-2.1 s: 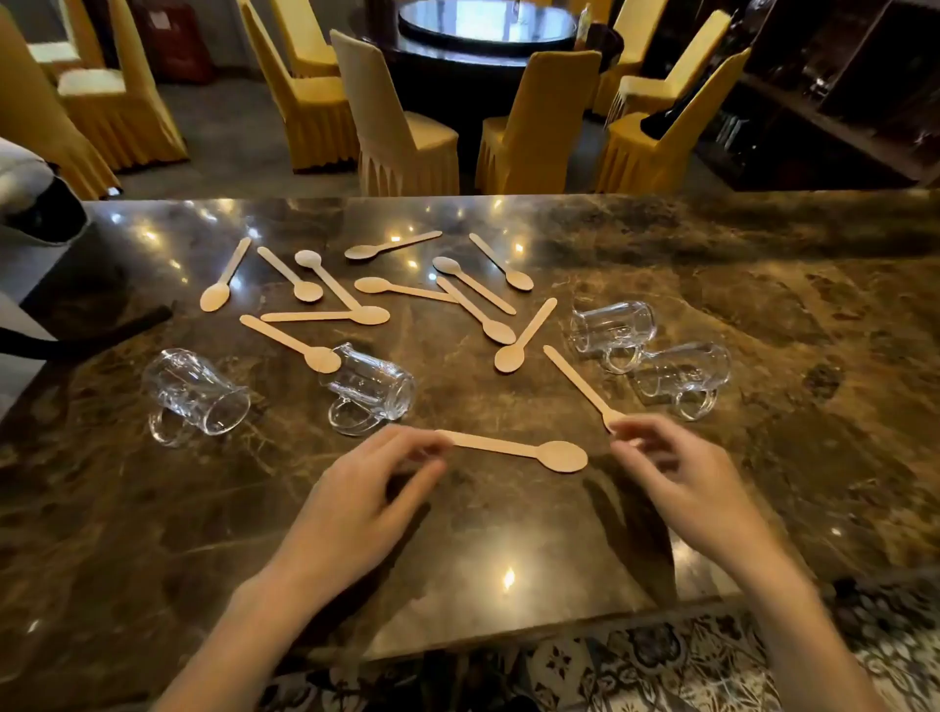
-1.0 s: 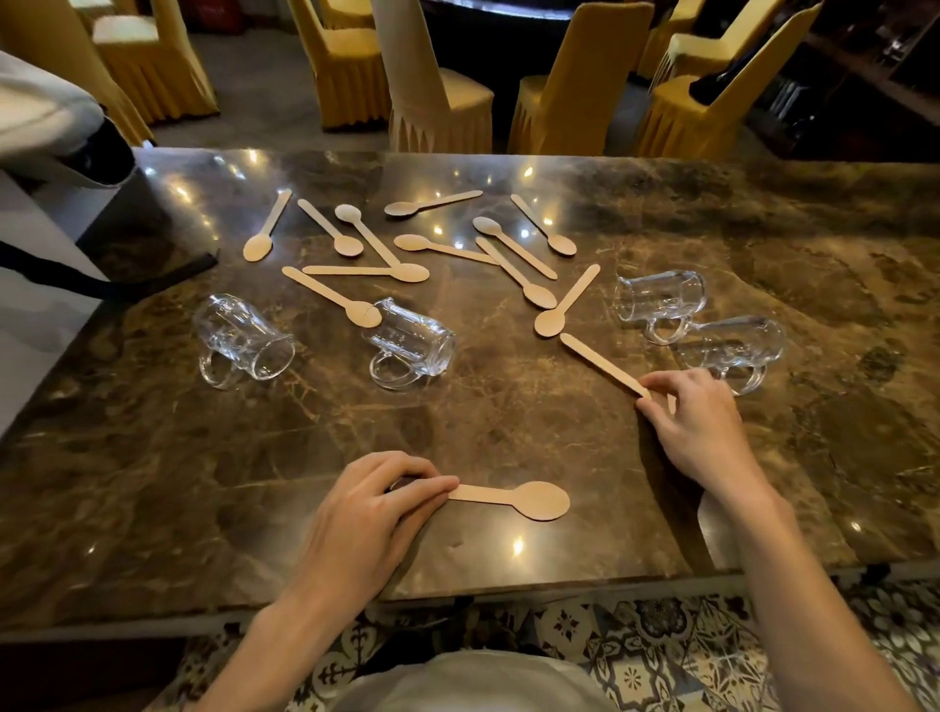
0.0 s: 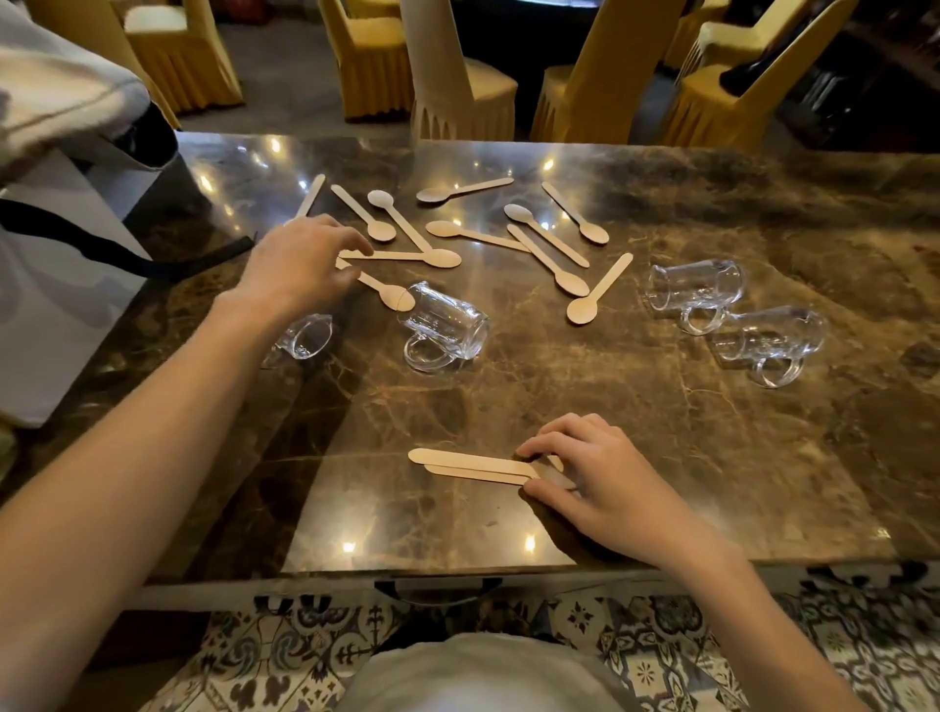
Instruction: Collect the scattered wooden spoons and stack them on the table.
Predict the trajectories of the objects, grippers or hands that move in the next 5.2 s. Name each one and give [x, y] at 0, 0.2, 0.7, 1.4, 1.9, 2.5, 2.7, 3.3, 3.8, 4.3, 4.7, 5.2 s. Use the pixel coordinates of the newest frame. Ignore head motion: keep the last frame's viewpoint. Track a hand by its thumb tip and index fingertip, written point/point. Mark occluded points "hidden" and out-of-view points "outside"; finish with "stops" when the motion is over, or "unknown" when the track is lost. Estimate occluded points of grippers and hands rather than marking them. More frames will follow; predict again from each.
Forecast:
wooden spoon: [370, 282] [370, 282] [374, 284] [408, 208] [502, 401] [504, 455] stops
wooden spoon: [599, 289] [599, 289] [598, 292] [594, 307] [575, 283] [517, 434] [510, 446] [514, 449] [519, 440] stops
wooden spoon: [401, 257] [401, 257] [401, 257] [401, 257] [401, 257] [401, 257] [401, 257] [401, 257] [401, 257] [405, 255] [405, 247] [415, 181]
wooden spoon: [548, 263] [548, 263] [548, 263] [548, 263] [548, 263] [548, 263] [548, 263] [548, 263] [548, 263] [544, 260] [544, 250] [513, 255]
left hand: [362, 270]/[372, 249] [356, 284]/[376, 267] [357, 282]/[368, 273] [394, 233]/[401, 214] [476, 414]/[484, 401] [504, 463]/[504, 449] [499, 457]/[502, 446] [448, 403]/[466, 393] [379, 221]/[379, 209] [399, 258]/[405, 250] [400, 249]/[401, 243] [399, 188]/[405, 174]
right hand: [525, 476]/[515, 447] [573, 373]/[567, 353] [627, 290]/[610, 278] [604, 298]/[595, 285] [594, 309]/[592, 297] [544, 445]/[539, 437] [536, 448]/[528, 445] [523, 444]/[515, 436] [560, 271]/[570, 263] [554, 284]/[564, 276] [555, 271]/[564, 258] [551, 297]/[554, 270]

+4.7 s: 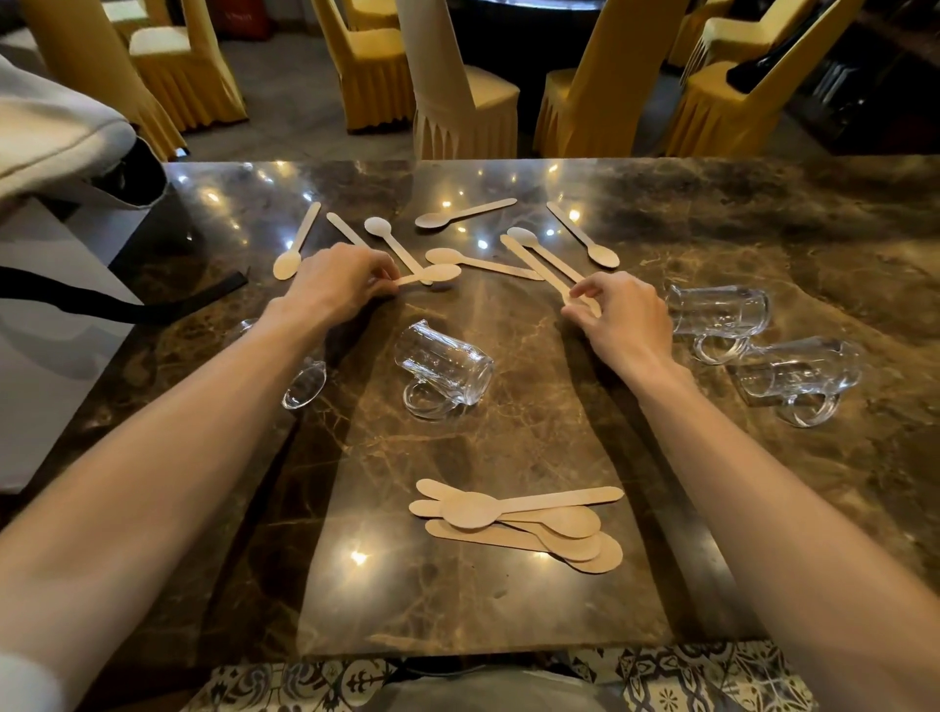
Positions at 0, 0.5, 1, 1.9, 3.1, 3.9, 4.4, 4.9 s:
wooden spoon: [402, 280] [408, 218] [465, 387] [504, 516] [495, 491] stops
wooden spoon: [551, 277] [518, 294] [501, 463] [512, 530] [499, 512] stops
wooden spoon: [297, 242] [297, 242] [297, 242] [297, 242] [295, 240] [303, 236] [458, 278] [495, 466]
wooden spoon: [551, 257] [551, 257] [551, 257] [551, 257] [551, 257] [545, 261] [551, 261] [526, 270]
left hand: [397, 282]/[399, 276] [391, 227]/[397, 211] [445, 397]/[457, 379] [494, 524]/[505, 498] [302, 250]/[273, 240] [305, 245]/[296, 247] [410, 310]/[424, 280] [445, 491]/[469, 448]
right hand: [562, 302]/[572, 288] [560, 344]/[562, 313] [557, 501]/[554, 449] [553, 560]/[545, 485] [561, 286]/[572, 266] [577, 280]/[580, 281] [588, 287]/[589, 282] [579, 300]/[566, 296]

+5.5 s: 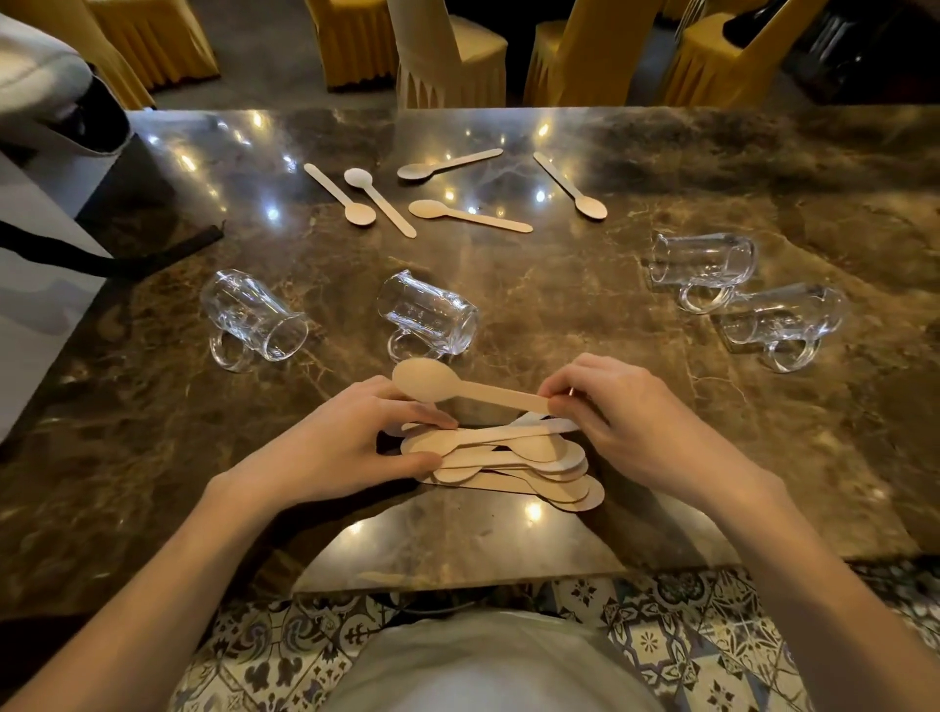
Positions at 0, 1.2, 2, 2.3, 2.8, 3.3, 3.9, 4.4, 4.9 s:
wooden spoon: [482, 392] [480, 431] [480, 431] [480, 431] [480, 431] [480, 431] [480, 431] hidden hidden
wooden spoon: [339, 195] [339, 195] [342, 199] [335, 199] [339, 179] [369, 176] [448, 384] [485, 435] hidden
wooden spoon: [470, 216] [470, 216] [465, 209] [462, 209] [475, 186] [509, 181] [549, 327] [560, 365] [511, 427]
left hand: [445, 462]/[463, 422] [331, 183]/[349, 152] [341, 205]/[356, 196] [342, 206]/[351, 200] [343, 182]/[354, 170] [371, 176]/[387, 159] [465, 385]/[471, 372] [515, 438]/[524, 415] [448, 325]/[443, 319]
right hand: [551, 393]/[533, 397] [515, 237]/[518, 225] [446, 205]/[453, 196] [446, 202]/[451, 198] [462, 180]/[466, 170] [491, 175]/[497, 166] [532, 327]/[532, 316] [540, 365]/[540, 355] [479, 427]/[479, 412]

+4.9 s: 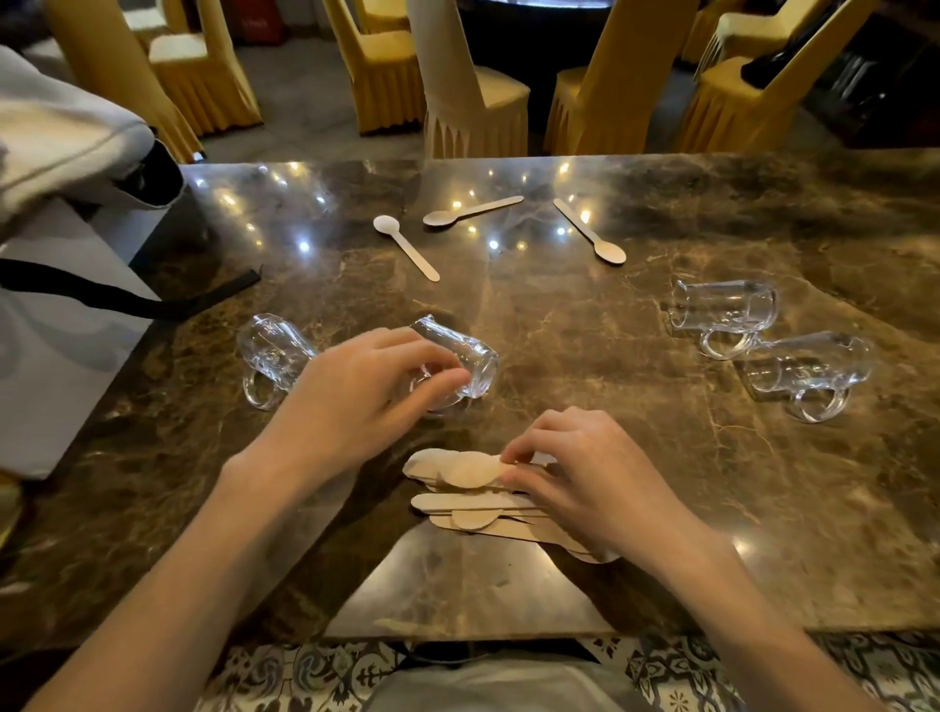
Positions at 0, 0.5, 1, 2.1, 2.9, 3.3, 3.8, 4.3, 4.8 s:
wooden spoon: [407, 248] [407, 248] [407, 248] [409, 249] [447, 209] [478, 227] [523, 401] [533, 475] [532, 478]
wooden spoon: [590, 233] [590, 233] [590, 233] [577, 227] [566, 198] [562, 205] [576, 272] [556, 347] [522, 445]
left hand: [468, 376]/[463, 367] [406, 249]/[408, 234] [406, 244]/[416, 228] [382, 244]/[402, 227] [422, 212]/[429, 198] [453, 235]/[455, 217] [494, 405]/[494, 394] [518, 473]/[522, 458] [485, 453]/[489, 433]
right hand: [497, 474]/[497, 458] [531, 388]/[531, 374] [569, 241]/[583, 230] [577, 227]/[585, 226] [574, 200]/[575, 192] [569, 210]/[569, 195] [594, 285]/[588, 268] [572, 360]/[562, 347] [531, 444]/[522, 435]

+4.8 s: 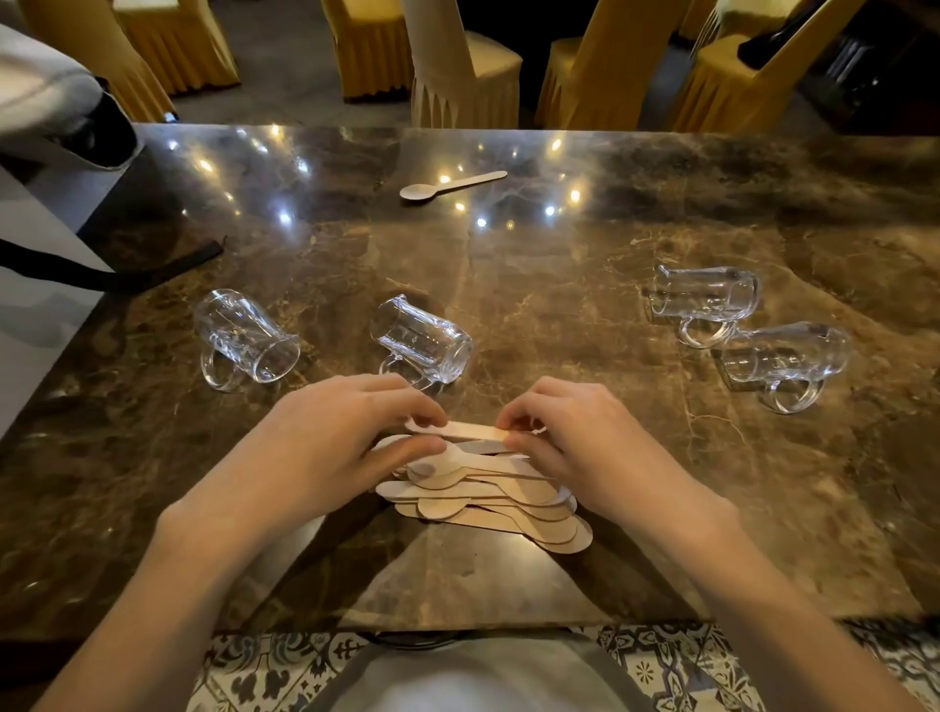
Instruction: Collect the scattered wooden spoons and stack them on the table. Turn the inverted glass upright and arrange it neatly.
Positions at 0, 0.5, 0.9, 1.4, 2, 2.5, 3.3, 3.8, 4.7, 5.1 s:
wooden spoon: [452, 185] [452, 185] [452, 185] [452, 185] [456, 188] [461, 238] [486, 465] [480, 466] [467, 466] [467, 466]
left hand: [448, 444]/[455, 422] [383, 396]/[384, 367] [358, 415]/[356, 383] [364, 408]/[366, 378] [361, 406]/[365, 374] [360, 407]/[360, 376] [359, 417]/[356, 379] [358, 419]/[357, 378] [215, 396]/[218, 370] [232, 398]/[232, 378]
right hand: [500, 433]/[492, 422] [498, 404]/[494, 396] [463, 236]/[462, 229] [460, 197]/[453, 176] [458, 189]/[458, 184] [468, 251]/[456, 237] [477, 467]/[470, 456] [461, 462]/[458, 433] [395, 380]/[382, 382] [402, 381]/[387, 383]

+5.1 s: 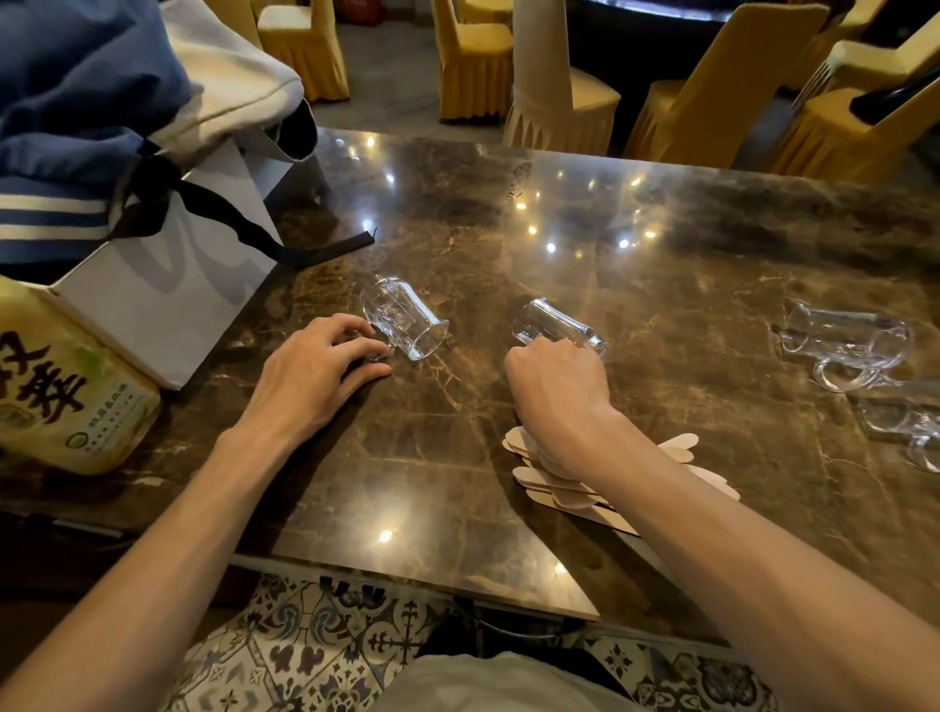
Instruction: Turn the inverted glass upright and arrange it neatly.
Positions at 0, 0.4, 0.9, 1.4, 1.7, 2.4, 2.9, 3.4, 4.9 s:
small clear glass mug: [404, 317] [404, 317] [404, 318] [415, 297] [425, 286] [460, 267] [459, 275] stops
small clear glass mug: [561, 329] [561, 329] [561, 329] [561, 329] [561, 329] [569, 325] [551, 276] [535, 269] [557, 268]
left hand: [388, 369]/[385, 353] [372, 330]/[356, 324] [376, 315]/[375, 323] [385, 295]/[384, 288] [410, 295]/[402, 283] [437, 292]/[421, 275] [460, 374]/[445, 339] [465, 379]/[448, 339] [859, 387]/[856, 379]
right hand: [543, 377]/[525, 377] [541, 375]/[524, 376] [542, 365]/[542, 359] [548, 366]/[555, 363] [548, 384]/[541, 387] [555, 353]/[547, 358] [553, 288]/[543, 306] [530, 271]/[527, 293] outside

